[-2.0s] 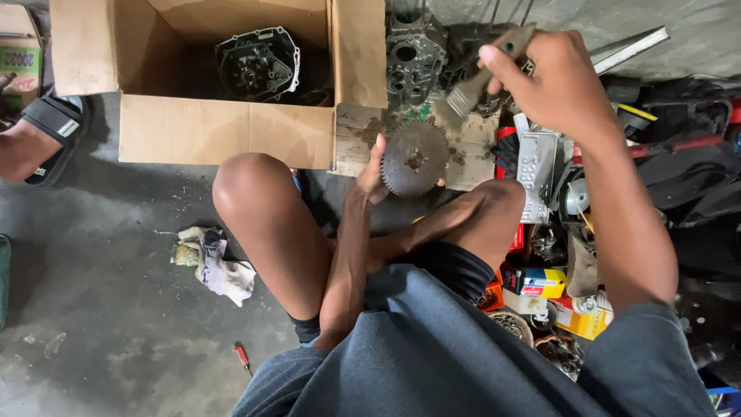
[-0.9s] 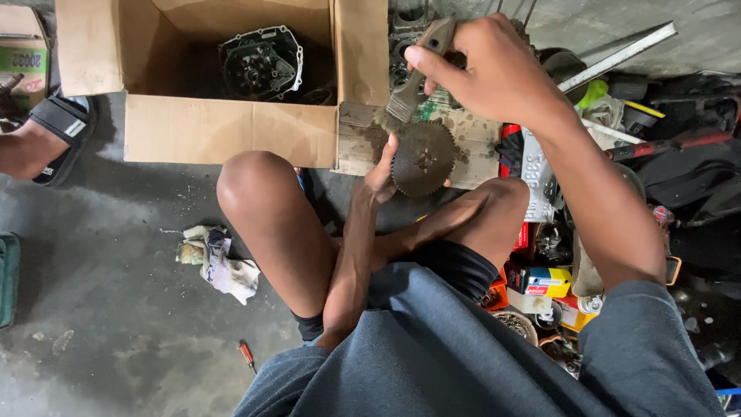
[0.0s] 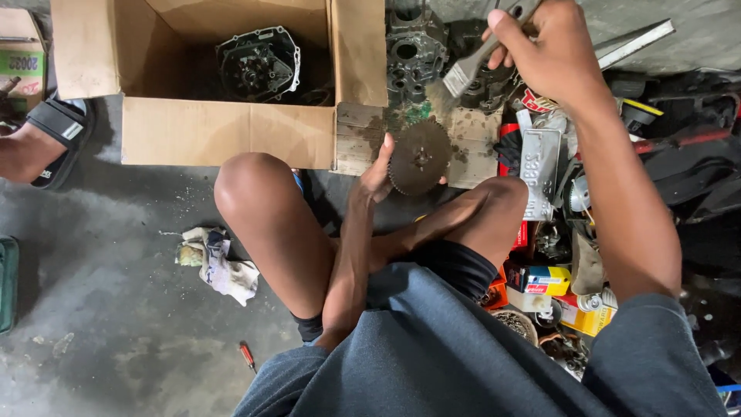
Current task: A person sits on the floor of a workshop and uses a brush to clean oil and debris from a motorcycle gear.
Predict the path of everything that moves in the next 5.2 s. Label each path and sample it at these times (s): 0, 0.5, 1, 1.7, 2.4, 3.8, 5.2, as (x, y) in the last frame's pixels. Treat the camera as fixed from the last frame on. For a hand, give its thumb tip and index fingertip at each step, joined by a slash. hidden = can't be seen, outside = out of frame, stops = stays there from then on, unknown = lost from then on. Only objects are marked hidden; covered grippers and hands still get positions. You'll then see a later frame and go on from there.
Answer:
round toothed metal gear: (419, 156) (422, 158) (411, 155) (416, 156) (410, 155) (402, 148) (402, 145)
flat paintbrush with gray handle: (477, 60) (451, 75) (497, 69) (443, 78) (493, 72) (496, 77) (482, 101)
left hand: (384, 135)/(425, 137) (389, 140)/(414, 134) (369, 138)/(417, 133) (381, 139)/(398, 133) (367, 140)/(420, 109) (349, 131)/(414, 108) (345, 131)/(413, 116)
right hand: (494, 23)/(488, 42) (467, 38)/(463, 57) (521, 34)/(510, 56) (456, 42)/(452, 64) (519, 38)/(507, 58) (528, 53)/(512, 64) (511, 89)/(494, 92)

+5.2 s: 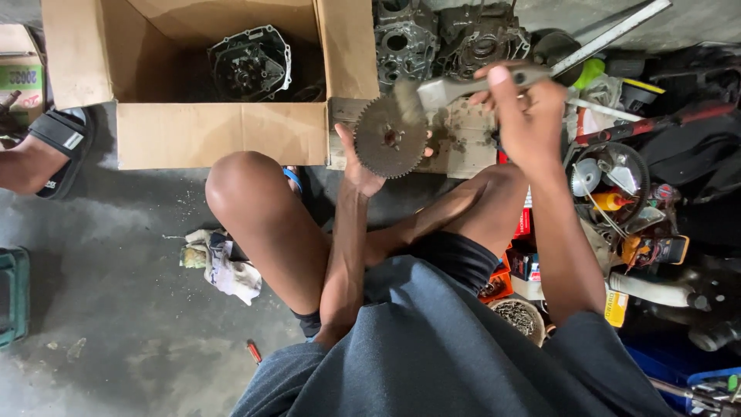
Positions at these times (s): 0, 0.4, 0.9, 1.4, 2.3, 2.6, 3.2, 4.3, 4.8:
flat paintbrush with gray handle: (465, 87) (432, 116) (463, 100) (470, 95) (474, 95) (406, 146) (418, 129) (463, 83) (423, 107)
left hand: (331, 126)/(400, 108) (330, 128)/(401, 107) (340, 128)/(395, 115) (334, 129)/(396, 111) (335, 126)/(394, 110) (337, 119)/(394, 109) (339, 117)/(389, 108) (367, 125)/(408, 122) (365, 124)/(381, 116)
right hand: (494, 73)/(478, 77) (465, 104)/(452, 105) (501, 84)/(480, 88) (498, 83)/(483, 83) (488, 101)/(482, 86) (419, 165)/(409, 149) (420, 153)/(415, 132) (450, 88)/(446, 79) (425, 117)/(420, 108)

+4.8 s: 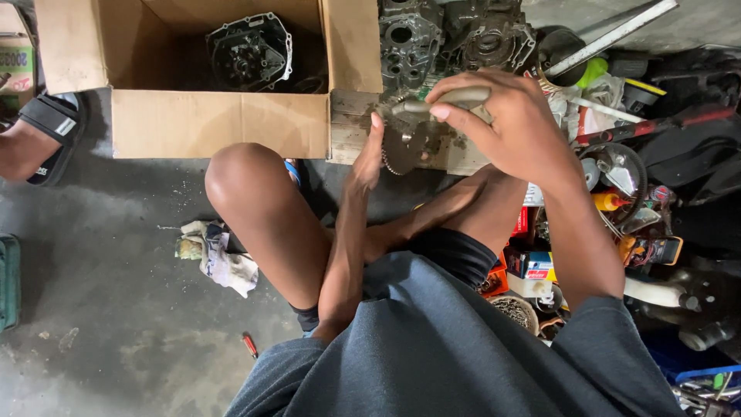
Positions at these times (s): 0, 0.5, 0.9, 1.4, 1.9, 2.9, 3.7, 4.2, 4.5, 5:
round toothed metal gear: (404, 136) (397, 130) (389, 124) (378, 119) (373, 115) (384, 124) (396, 135) (405, 140) stops
flat paintbrush with gray handle: (438, 102) (424, 136) (412, 173) (431, 175) (444, 164) (507, 113) (485, 134) (514, 81) (512, 92) (486, 97)
left hand: (373, 119)/(388, 111) (357, 116)/(389, 107) (346, 101)/(403, 102) (321, 98)/(388, 84) (315, 105)/(382, 90) (319, 96)/(395, 87) (335, 111)/(399, 106) (350, 113)/(420, 105) (356, 113)/(419, 106) (361, 120)/(415, 114)
right hand: (439, 112)/(434, 103) (429, 152)/(422, 138) (429, 190)/(412, 173) (450, 193)/(435, 177) (456, 167)/(446, 158) (533, 108)/(515, 106) (513, 123)/(493, 122) (539, 76)/(527, 74) (530, 68)/(523, 87) (506, 72)/(499, 90)

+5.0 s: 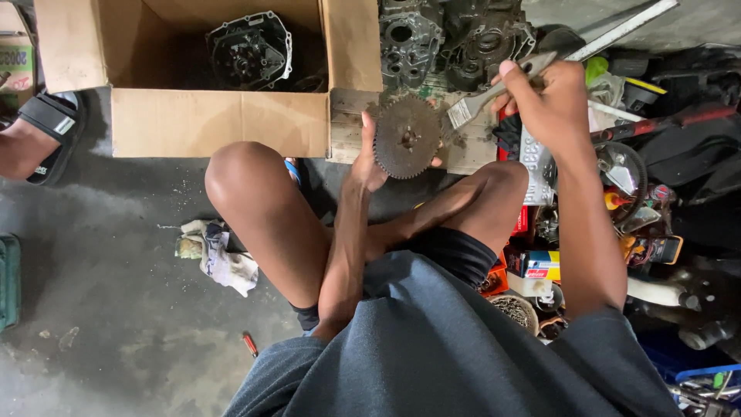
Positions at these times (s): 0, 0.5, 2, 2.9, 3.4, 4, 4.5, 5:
round toothed metal gear: (408, 138) (423, 148) (394, 120) (401, 129) (395, 126) (404, 135) (399, 130) (399, 126)
flat paintbrush with gray handle: (486, 95) (468, 68) (404, 157) (483, 76) (409, 158) (474, 90) (420, 127) (434, 135)
left hand: (361, 118)/(415, 112) (392, 123)/(429, 125) (343, 90)/(417, 108) (356, 108)/(418, 109) (349, 102)/(409, 125) (358, 107)/(421, 110) (356, 99)/(415, 110) (351, 110)/(409, 137)
right hand: (506, 70)/(499, 88) (485, 44)/(478, 54) (412, 172)/(401, 157) (492, 73)/(486, 64) (421, 171)/(414, 154) (506, 72)/(484, 80) (428, 150)/(425, 134) (456, 131)/(441, 129)

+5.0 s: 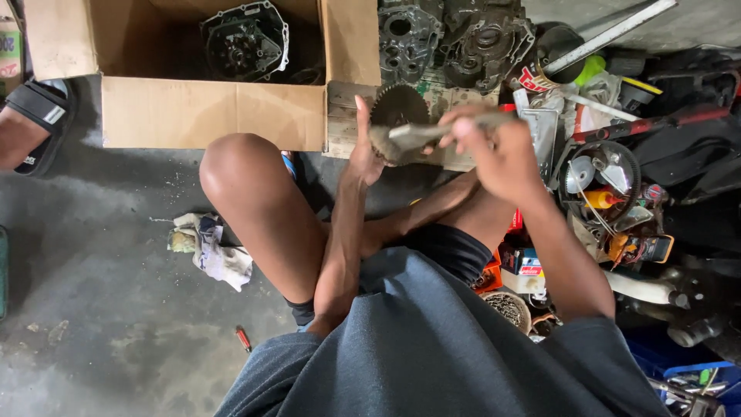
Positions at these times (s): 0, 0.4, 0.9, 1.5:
flat paintbrush with gray handle: (438, 131) (486, 86) (420, 137) (475, 98)
left hand: (352, 104)/(409, 133) (362, 104)/(423, 103) (366, 96)/(406, 103) (364, 109)/(424, 111)
right hand: (460, 128)/(444, 125) (510, 76)/(497, 79) (429, 151)/(425, 136) (506, 81)/(486, 88)

